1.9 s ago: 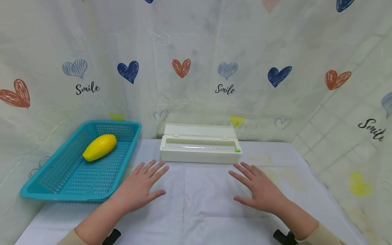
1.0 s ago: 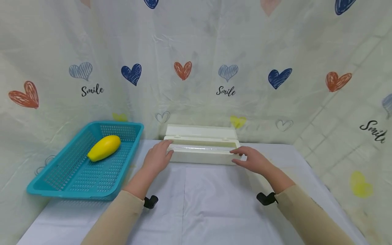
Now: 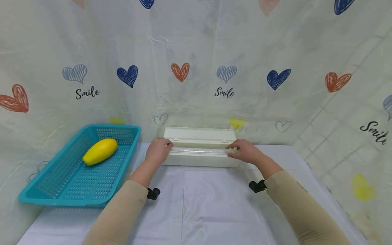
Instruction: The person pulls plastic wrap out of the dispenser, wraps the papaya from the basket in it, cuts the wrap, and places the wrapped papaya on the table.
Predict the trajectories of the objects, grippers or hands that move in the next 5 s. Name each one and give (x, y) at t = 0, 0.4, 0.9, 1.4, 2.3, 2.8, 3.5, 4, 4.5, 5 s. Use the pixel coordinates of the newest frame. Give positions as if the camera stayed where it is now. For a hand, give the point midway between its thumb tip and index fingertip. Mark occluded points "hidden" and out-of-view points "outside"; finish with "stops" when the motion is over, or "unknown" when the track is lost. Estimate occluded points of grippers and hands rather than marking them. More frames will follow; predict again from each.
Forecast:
clear plastic wrap: (201, 150) (200, 149) (200, 149) (200, 149) (200, 148) (201, 148) (201, 147) (201, 146) (200, 144) (201, 143)
left hand: (177, 146) (177, 143) (178, 141) (177, 140) (176, 142) (176, 142) (175, 141) (174, 140) (172, 138) (172, 134)
right hand: (232, 153) (233, 151) (231, 152) (231, 153) (235, 145) (234, 146) (236, 145) (237, 139) (239, 137) (241, 134)

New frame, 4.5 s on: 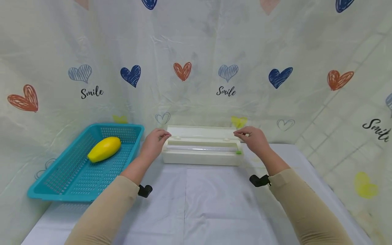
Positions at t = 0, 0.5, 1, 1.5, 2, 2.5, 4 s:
clear plastic wrap: (202, 142) (203, 141) (202, 139) (203, 136) (202, 133) (203, 131) (204, 129)
left hand: (174, 136) (174, 132) (173, 128) (172, 121) (172, 115) (171, 110) (168, 105)
right hand: (240, 135) (242, 132) (244, 129) (246, 123) (249, 117) (252, 112) (260, 106)

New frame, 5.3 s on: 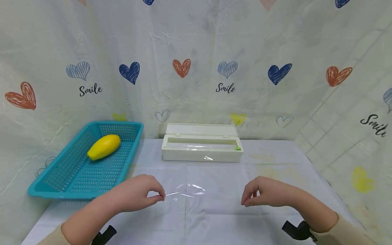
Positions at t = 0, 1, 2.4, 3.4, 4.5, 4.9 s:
yellow papaya: (104, 147) (104, 147) (104, 147) (104, 147) (109, 144) (110, 138)
clear plastic wrap: (202, 178) (203, 185) stops
left hand: (168, 202) (174, 220) (135, 131) (109, 141) (117, 144) (117, 138)
right hand: (250, 205) (242, 224) (246, 152) (243, 150) stops

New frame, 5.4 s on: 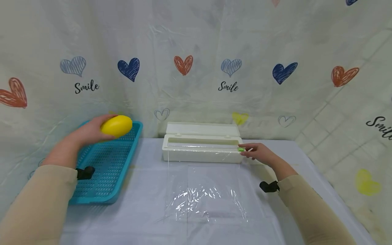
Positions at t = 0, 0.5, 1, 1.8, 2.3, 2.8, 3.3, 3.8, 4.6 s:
yellow papaya: (116, 127) (143, 133) (182, 154) (208, 178) (206, 178) (204, 177) stops
left hand: (122, 126) (148, 133) (187, 155) (212, 177) (210, 177) (207, 174) (192, 185) (171, 215) (171, 210)
right hand: (245, 150) (245, 150) (245, 150) (245, 151) (247, 150) (253, 150) (253, 172) (247, 211) (247, 215)

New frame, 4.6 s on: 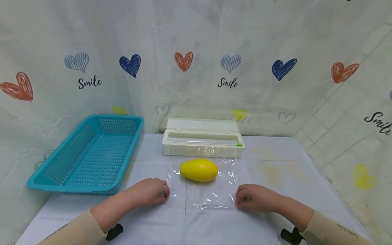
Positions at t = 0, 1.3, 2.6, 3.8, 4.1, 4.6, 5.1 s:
yellow papaya: (200, 170) (200, 170) (200, 170) (202, 164) (203, 164) (204, 163) (203, 160)
clear plastic wrap: (203, 185) (203, 166) (204, 165) (202, 162) (203, 162) (204, 161) (203, 158)
left hand: (170, 202) (174, 163) (190, 169) (200, 168) (201, 167) (203, 165) (204, 159)
right hand: (244, 208) (244, 163) (240, 161) (212, 169) (212, 167) (213, 163) (213, 162)

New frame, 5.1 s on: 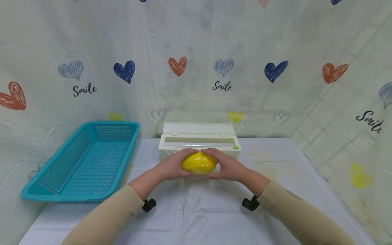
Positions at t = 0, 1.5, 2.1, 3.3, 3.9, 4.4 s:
yellow papaya: (199, 163) (197, 148) (196, 148) (197, 144) (198, 134) (197, 127)
clear plastic wrap: (200, 161) (198, 147) (198, 146) (198, 142) (198, 133) (198, 128)
left hand: (201, 163) (198, 148) (197, 147) (196, 145) (193, 134) (193, 126)
right hand: (209, 165) (209, 150) (207, 151) (208, 145) (210, 135) (210, 127)

